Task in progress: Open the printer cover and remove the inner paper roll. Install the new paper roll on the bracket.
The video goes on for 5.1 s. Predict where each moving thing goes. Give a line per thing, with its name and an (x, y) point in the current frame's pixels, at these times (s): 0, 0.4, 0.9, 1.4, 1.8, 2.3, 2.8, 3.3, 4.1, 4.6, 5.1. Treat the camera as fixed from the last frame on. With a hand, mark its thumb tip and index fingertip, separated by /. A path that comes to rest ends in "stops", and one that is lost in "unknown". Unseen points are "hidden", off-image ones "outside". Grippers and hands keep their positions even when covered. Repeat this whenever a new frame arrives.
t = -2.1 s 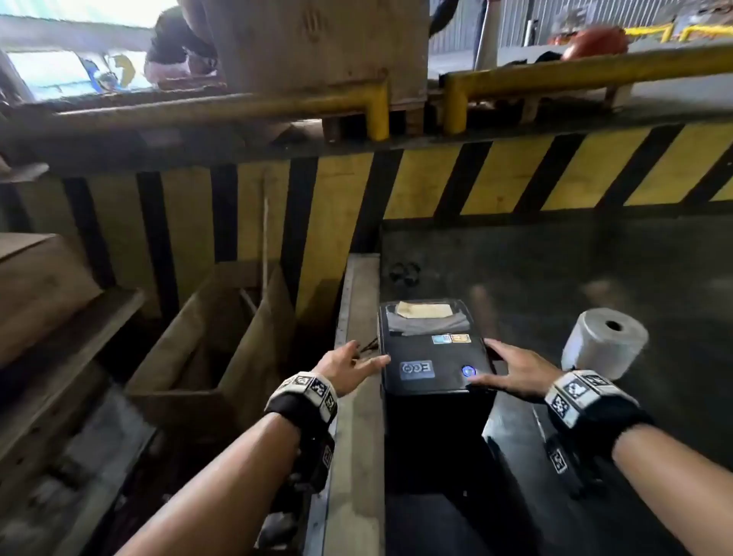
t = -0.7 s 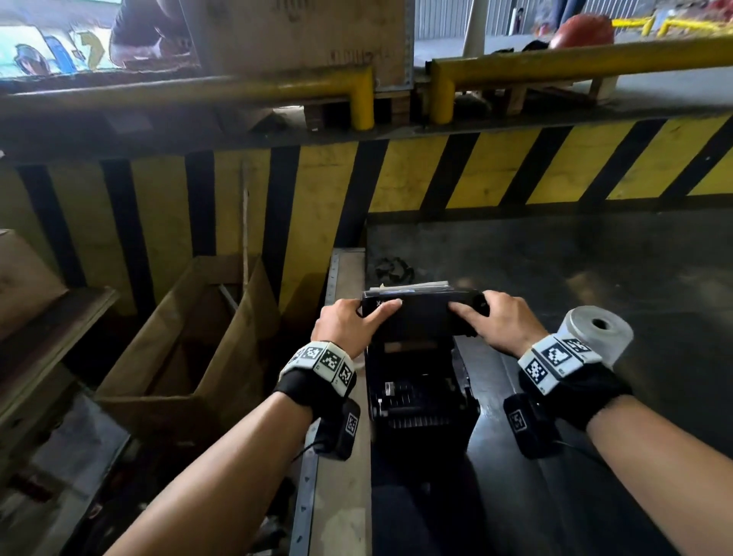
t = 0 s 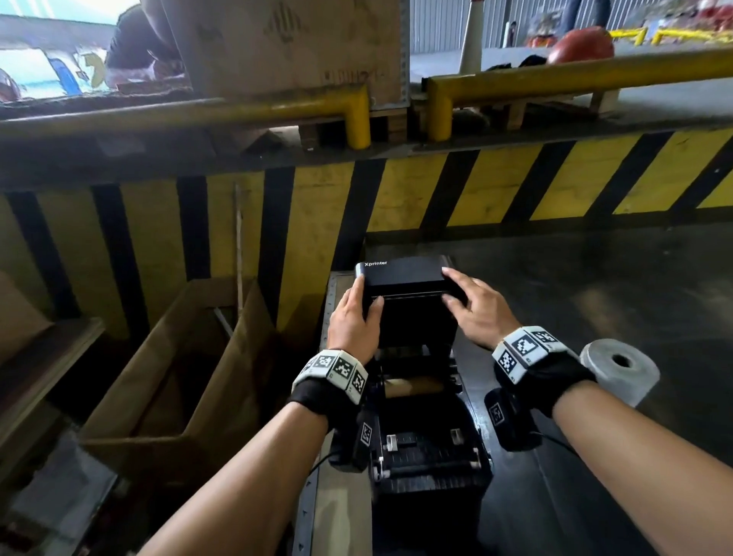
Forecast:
white label paper roll: (619, 373) (619, 373) (619, 373) (619, 373) (619, 373) (619, 373) (619, 373) (619, 373) (600, 383) (601, 386) (621, 381)
brown cardboard core: (412, 386) (412, 386) (412, 376) (493, 406) (600, 488) (628, 547) (632, 541) outside outside stops
black roll spindle with flange: hidden hidden (443, 376) (541, 416) (662, 499) (680, 543) (686, 531) (684, 547) (679, 533) stops
black spindle end guide: hidden hidden (381, 378) (444, 396) (527, 481) (526, 548) hidden hidden hidden hidden hidden
left hand: (379, 296)/(362, 269) (383, 361)/(358, 338) (389, 388)/(377, 362) (454, 403)/(440, 368) (533, 491)/(532, 472) outside/(512, 535) outside/(575, 530) outside (571, 411)/(549, 376) (606, 416)/(590, 389) (652, 367)/(606, 357)
right hand: (444, 298)/(444, 271) (450, 368)/(454, 342) (441, 393)/(441, 357) (544, 417)/(534, 403) (647, 481)/(637, 481) (675, 529)/(659, 532) (667, 511)/(660, 518) (712, 520)/(704, 531) (591, 350)/(611, 343) (603, 366)/(609, 347) (664, 356)/(655, 357)

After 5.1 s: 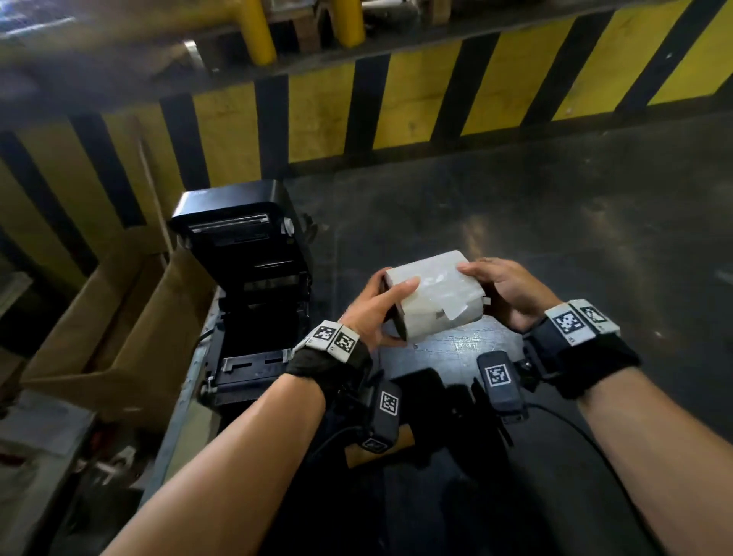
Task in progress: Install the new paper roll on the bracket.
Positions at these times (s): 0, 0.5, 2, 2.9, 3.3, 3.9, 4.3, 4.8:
white label paper roll: (435, 296) (404, 320) (399, 352) (397, 356) (401, 359) (404, 305) (394, 289) (401, 297)
black roll spindle with flange: (464, 421) (464, 421) (464, 421) (464, 421) (460, 427) (517, 316) (499, 290) (501, 290)
small white piece of tape: (454, 307) (425, 328) (456, 327) (508, 366) (511, 373) stops
left hand: (421, 280)/(410, 274) (408, 300)/(386, 290) (398, 330)/(376, 324) (395, 339)/(368, 321) (407, 346)/(383, 326) (395, 298)/(381, 272) (382, 294)/(367, 249) (379, 301)/(375, 256)
right hand: (457, 268)/(456, 270) (437, 301)/(441, 292) (452, 328)/(456, 338) (494, 383)/(500, 376) (485, 409)/(492, 409) (542, 314)/(548, 314) (525, 289)/(525, 279) (530, 284)/(531, 272)

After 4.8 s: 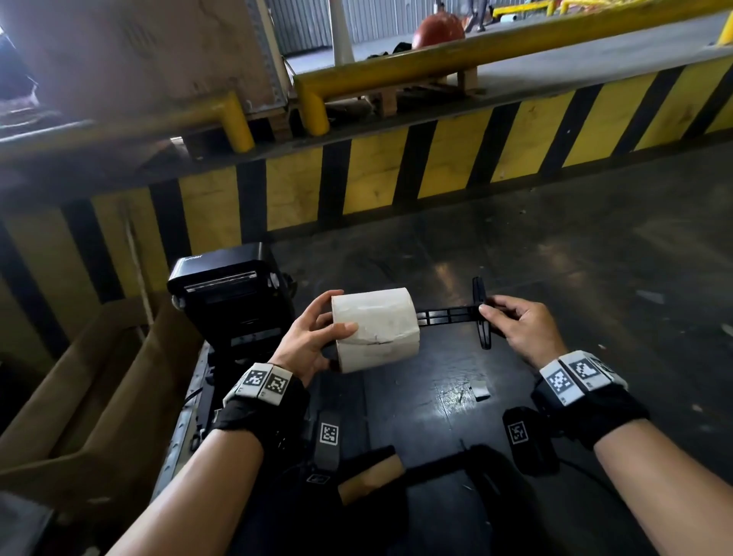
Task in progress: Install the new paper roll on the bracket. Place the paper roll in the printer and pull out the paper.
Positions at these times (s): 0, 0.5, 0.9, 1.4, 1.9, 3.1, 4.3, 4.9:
white label paper roll: (376, 329) (373, 328) (392, 338) (375, 371) (409, 397) (367, 392) (256, 370) (233, 366)
black roll spindle with flange: (456, 314) (445, 314) (436, 329) (409, 346) (359, 413) (391, 371) (232, 367) (211, 356)
black spindle end guide: hidden hidden hidden hidden hidden (318, 382) (224, 362) (194, 372)
left hand: (356, 330)/(350, 295) (352, 326)/(348, 295) (367, 337)/(367, 303) (356, 373)/(348, 335) (329, 460)/(319, 436) (307, 378)/(315, 373) (210, 368)/(234, 347) (194, 356)/(209, 363)
right hand: (480, 308)/(480, 300) (464, 310)/(463, 299) (434, 323)/(429, 315) (388, 340)/(382, 335) (419, 366)/(414, 377) (379, 363)/(372, 368) (271, 344)/(268, 346) (240, 344)/(244, 336)

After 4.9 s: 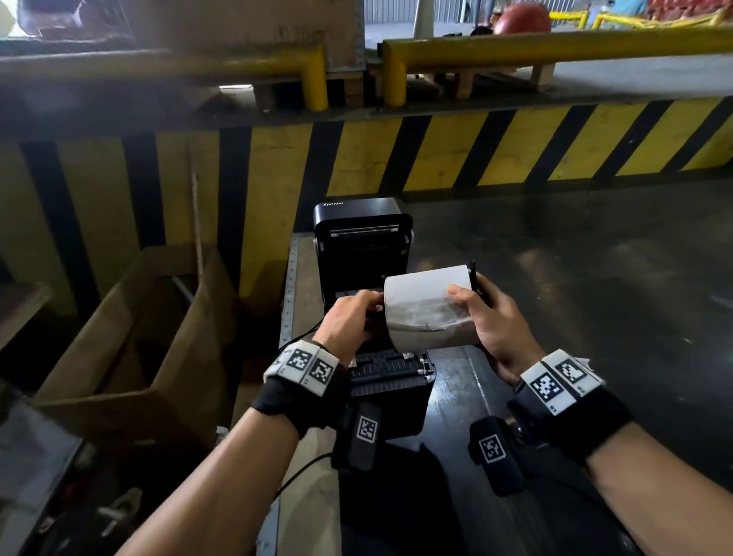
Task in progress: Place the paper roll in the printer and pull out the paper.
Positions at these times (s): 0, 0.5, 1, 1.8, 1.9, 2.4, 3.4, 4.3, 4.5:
white label paper roll: (431, 307) (387, 284) (365, 268) (369, 306) (371, 307) (374, 311) (374, 315) stops
black roll spindle with flange: (474, 287) (427, 273) (400, 256) (403, 299) (404, 300) (407, 306) hidden hidden hidden
left hand: (381, 295)/(398, 303) (373, 281)/(372, 291) (350, 284)/(348, 272) (362, 317)/(341, 295) (363, 318)/(340, 295) (366, 323)/(338, 295) (357, 325)/(343, 326) (357, 343)/(345, 357) (355, 346)/(345, 356)
right hand: (452, 285)/(444, 280) (435, 260)/(418, 249) (399, 248)/(402, 249) (402, 303)/(399, 298) (404, 304)/(401, 300) (413, 307)/(404, 304) (393, 331)/(405, 344) (398, 339)/(401, 346) (395, 340)/(402, 346)

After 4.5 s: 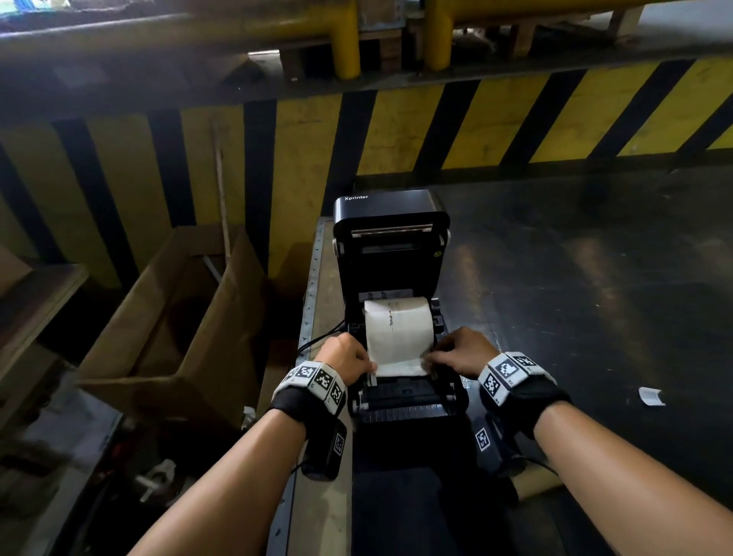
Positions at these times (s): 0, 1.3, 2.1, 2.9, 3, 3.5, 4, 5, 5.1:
left hand: (377, 360)/(366, 370) (389, 372)/(383, 363) (387, 372)/(385, 374) (384, 372)/(379, 371) (370, 361)/(363, 361) (375, 361)/(369, 364) (392, 397)/(388, 376) (397, 465)/(394, 461) (397, 468)/(395, 464)
right hand: (423, 357)/(431, 363) (428, 366)/(433, 362) (413, 383)/(417, 379) (419, 392)/(423, 390) (420, 382)/(426, 378) (428, 355)/(428, 359) (430, 396)/(431, 387) (453, 467)/(454, 460) (454, 472)/(454, 466)

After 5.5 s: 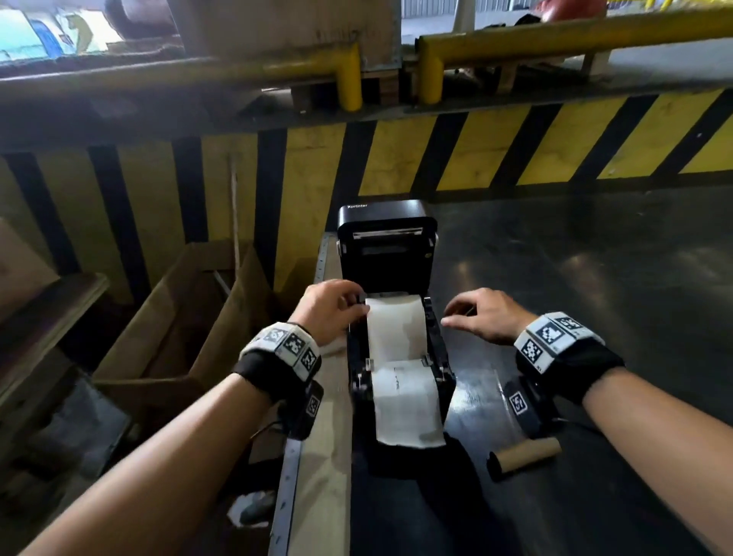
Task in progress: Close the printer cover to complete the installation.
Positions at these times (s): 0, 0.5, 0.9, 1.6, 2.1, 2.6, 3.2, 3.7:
black label printer with hinged cover: (387, 249) (387, 239) (386, 246) (400, 324) stops
left hand: (368, 310)/(364, 299) (355, 206)/(338, 205) (356, 222)/(343, 217) (375, 376)/(358, 332) (381, 370)/(366, 332) stops
right hand: (442, 325)/(443, 322) (419, 202)/(429, 197) (424, 221)/(430, 211) (436, 372)/(451, 325) (426, 365)/(441, 323) (427, 367)/(443, 322) (424, 364)/(439, 322) (431, 365)/(444, 322)

